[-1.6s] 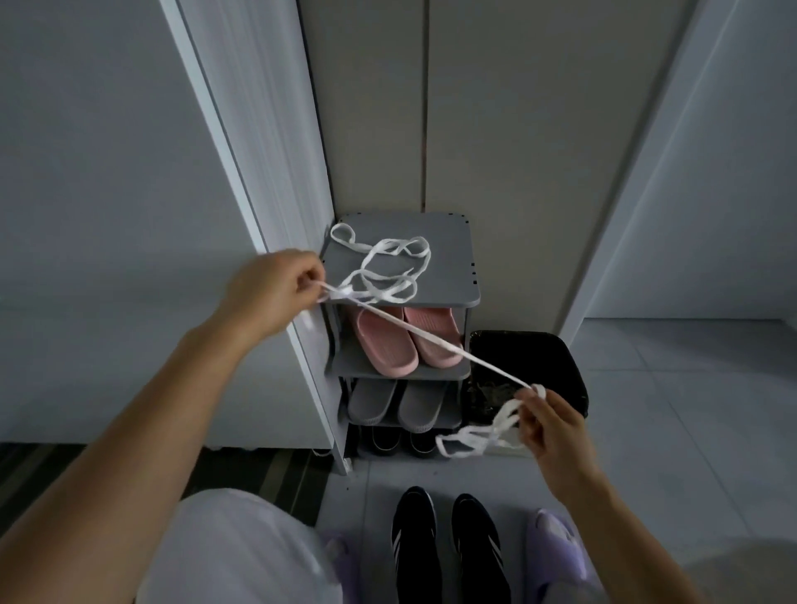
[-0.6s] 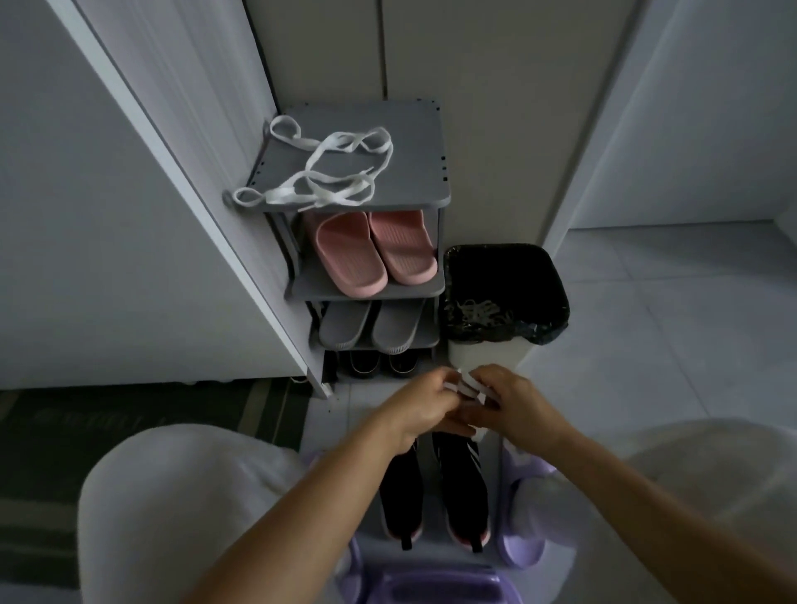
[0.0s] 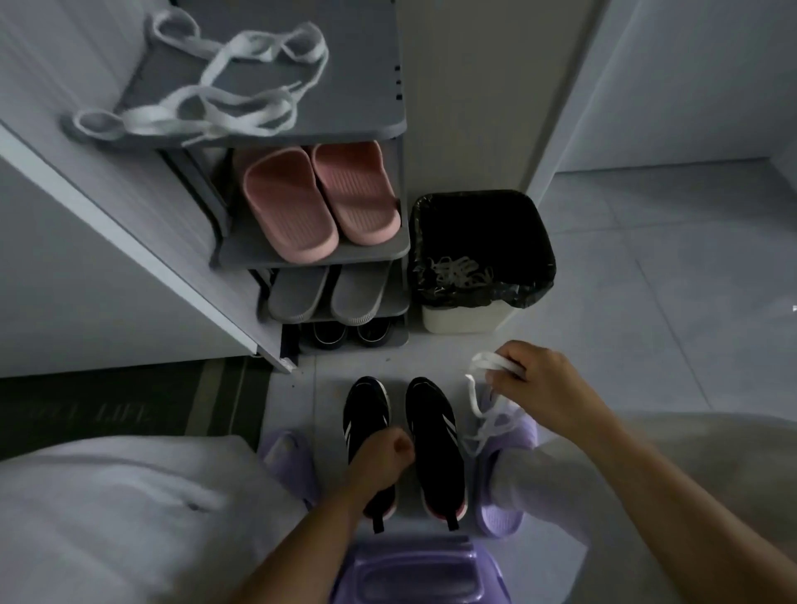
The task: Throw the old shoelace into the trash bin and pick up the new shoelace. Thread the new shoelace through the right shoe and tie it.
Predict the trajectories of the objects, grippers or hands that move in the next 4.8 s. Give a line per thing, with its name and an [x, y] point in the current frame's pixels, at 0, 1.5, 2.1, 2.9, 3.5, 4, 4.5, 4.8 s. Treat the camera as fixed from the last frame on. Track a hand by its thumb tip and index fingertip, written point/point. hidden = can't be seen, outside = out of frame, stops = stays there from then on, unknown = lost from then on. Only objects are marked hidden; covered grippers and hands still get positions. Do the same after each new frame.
white shoelace: [491, 392] [440, 252] [479, 273] [389, 292] [379, 399] [341, 111] [299, 366] [302, 363]
black sneaker with white stripes: [436, 448] [366, 439] [408, 450] [397, 456] [397, 456] [397, 456] [389, 463] [382, 486]
left hand: [411, 447]/[415, 449] [316, 462]/[317, 419] [352, 457]/[343, 408] [293, 278]/[281, 230] [272, 359]/[272, 362] [216, 305]/[205, 298] [322, 372]/[315, 364] [328, 364]/[314, 355]
right hand: [489, 371]/[495, 378] [425, 213]/[431, 252] [468, 247]/[487, 289] [262, 238]/[314, 270] [478, 243]/[513, 223] [366, 153]/[381, 90] [372, 403]/[358, 389] [379, 415]/[330, 441]

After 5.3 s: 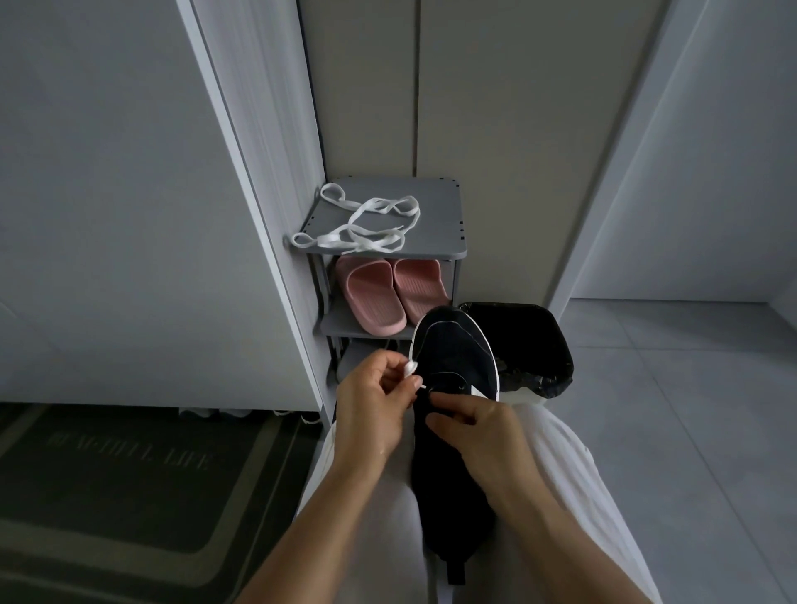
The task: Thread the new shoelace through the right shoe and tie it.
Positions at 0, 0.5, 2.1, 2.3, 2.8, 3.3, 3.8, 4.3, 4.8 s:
white shoelace: [411, 370] [412, 369] [422, 387] [420, 377] [412, 298] [433, 324] [425, 329] [413, 329] [420, 330]
left hand: [418, 373]/[419, 366] [429, 378]/[428, 377] [424, 368]/[423, 371] [431, 369]/[427, 364] [414, 186]/[411, 182] [489, 194]/[487, 165] [364, 352]/[383, 370] [431, 426]/[401, 427] [324, 471]/[301, 491]
right hand: [423, 413]/[416, 389] [438, 410]/[424, 409] [440, 409]/[445, 407] [438, 417]/[449, 417] [440, 444]/[447, 449] [461, 546]/[485, 541] [492, 352]/[500, 353] [479, 347]/[479, 331] [497, 319]/[505, 326]

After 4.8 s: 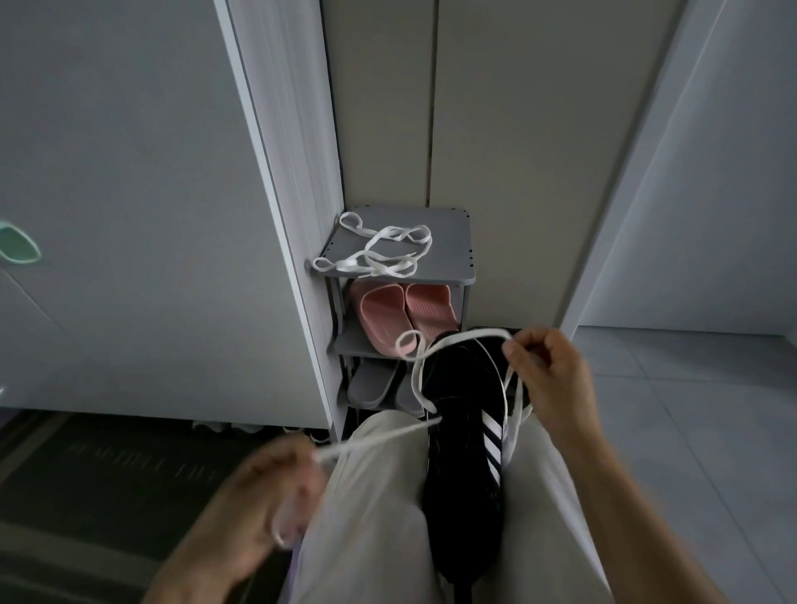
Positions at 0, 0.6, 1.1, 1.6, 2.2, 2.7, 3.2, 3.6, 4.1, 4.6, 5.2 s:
white shoelace: [430, 349] [452, 366] [463, 374] [452, 390] [476, 390] [450, 407] [464, 373] [521, 353] [465, 283] [512, 365] [458, 418]
left hand: [340, 474]/[317, 493] [404, 448]/[386, 487] [452, 418]/[422, 438] [330, 432]/[300, 460] [464, 450]/[442, 469] [389, 492]/[365, 505] [432, 361]/[430, 360] [540, 368]/[540, 341] [446, 249]/[448, 236] [530, 372]/[557, 332] [507, 371]/[499, 367]
right hand: [502, 341]/[509, 348] [506, 327]/[502, 330] [503, 325]/[503, 329] [507, 325]/[507, 328] [517, 339]/[514, 343] [475, 403]/[475, 402] [489, 399]/[490, 395] [509, 311]/[501, 306] [526, 346]/[514, 367] [523, 344]/[526, 375] [504, 381]/[504, 363]

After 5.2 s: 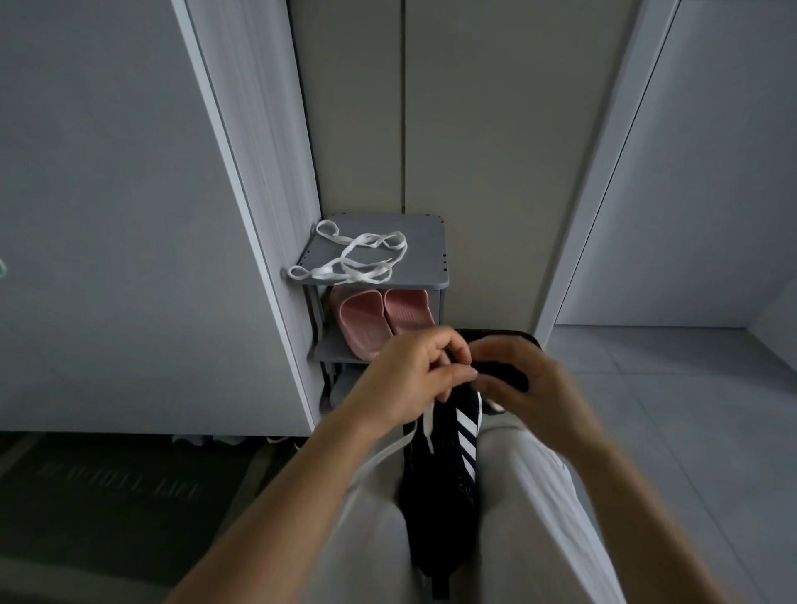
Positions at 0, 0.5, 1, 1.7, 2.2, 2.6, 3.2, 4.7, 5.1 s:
white shoelace: [430, 417] [464, 390] [463, 410] [417, 366] [415, 371] [417, 372] [417, 372] [419, 368] [420, 363]
left hand: [474, 370]/[466, 367] [444, 384]/[447, 390] [453, 395]/[458, 396] [431, 438]/[439, 405] [441, 442]/[444, 412] [444, 442]/[442, 413] [446, 444]/[440, 411] [432, 427]/[435, 407] [446, 426]/[438, 391]
right hand: [472, 380]/[472, 363] [490, 383]/[486, 369] [456, 400]/[455, 394] [466, 400]/[465, 408] [462, 397]/[464, 405] [462, 396]/[464, 406] [468, 393]/[472, 403] [452, 400]/[450, 404] [455, 409]/[448, 405]

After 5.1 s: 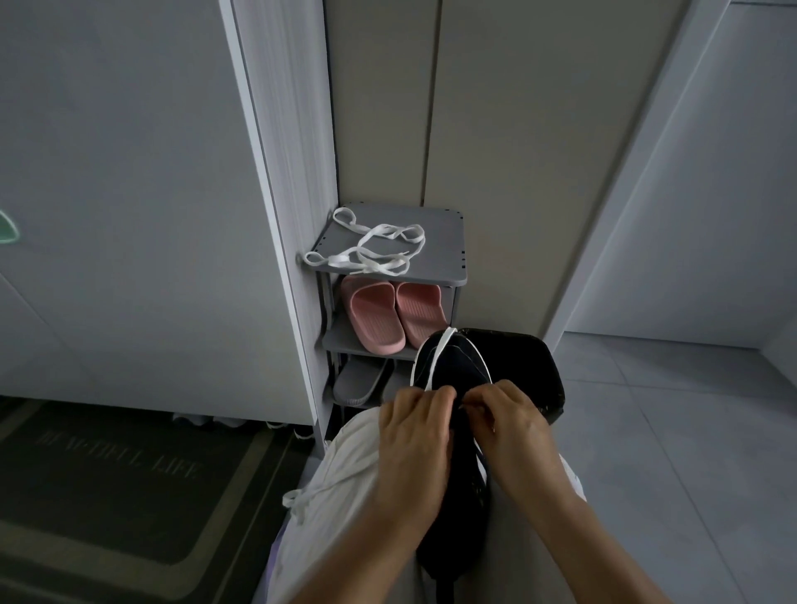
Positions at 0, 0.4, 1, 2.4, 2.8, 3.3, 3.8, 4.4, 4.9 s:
white shoelace: [435, 361] [433, 359] [470, 419] [483, 395] [418, 300] [448, 383] [457, 388] [452, 392] [459, 387]
left hand: [457, 428]/[453, 391] [436, 423]/[445, 394] [450, 411]/[441, 419] [419, 331]/[420, 335] [293, 286]/[284, 273] [267, 362]/[262, 352] [456, 449]/[450, 444] [446, 521]/[432, 523] [471, 478]/[455, 456]
right hand: [468, 411]/[461, 406] [456, 444]/[462, 408] [463, 439]/[464, 411] [560, 292]/[558, 294] [619, 279]/[638, 273] [622, 388]/[632, 379] [453, 434]/[466, 430] [461, 438]/[476, 427] [477, 441]/[479, 440]

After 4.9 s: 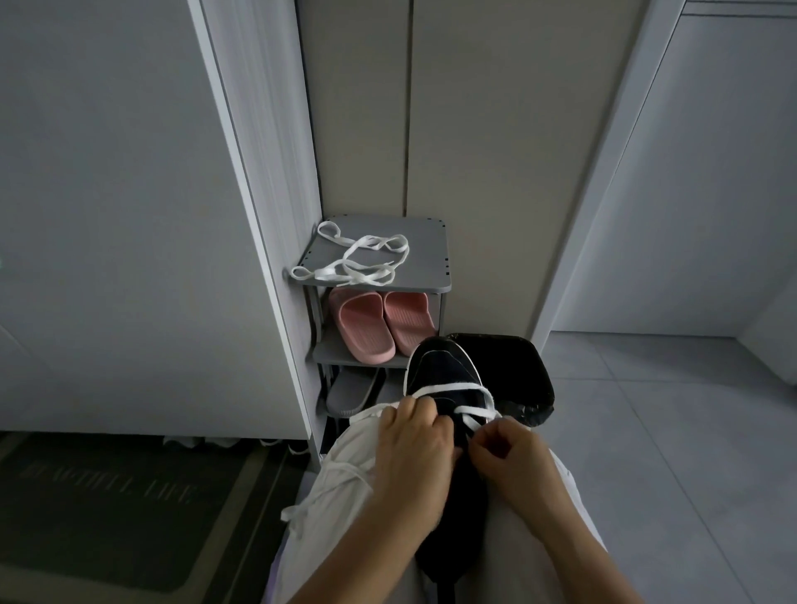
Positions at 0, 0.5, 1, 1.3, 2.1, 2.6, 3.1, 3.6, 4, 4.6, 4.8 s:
white shoelace: [448, 391] [437, 394] [431, 399] [439, 394] [439, 409] [436, 412] [436, 433] [430, 436] [435, 426] [438, 440] [438, 437]
black sneaker with white stripes: [457, 467] [436, 465] [438, 468] [451, 466] [444, 469] [447, 478] stops
left hand: [466, 479]/[448, 458] [431, 444]/[417, 434] [453, 524]/[434, 528] [431, 453]/[432, 458] [426, 471]/[421, 467] [444, 512]/[438, 505] [443, 459]/[459, 473] [464, 523]/[445, 555] [438, 462]/[458, 471] [438, 455]/[454, 473] [436, 451]/[445, 483]
right hand: [468, 442]/[470, 441] [446, 473]/[443, 454] [455, 485]/[466, 474] [477, 485]/[476, 474] [459, 494]/[457, 490] [451, 509]/[455, 516] [426, 555]/[436, 568] [428, 467]/[413, 500] [411, 547]/[420, 578] [425, 499]/[428, 542] [434, 530]/[444, 568]

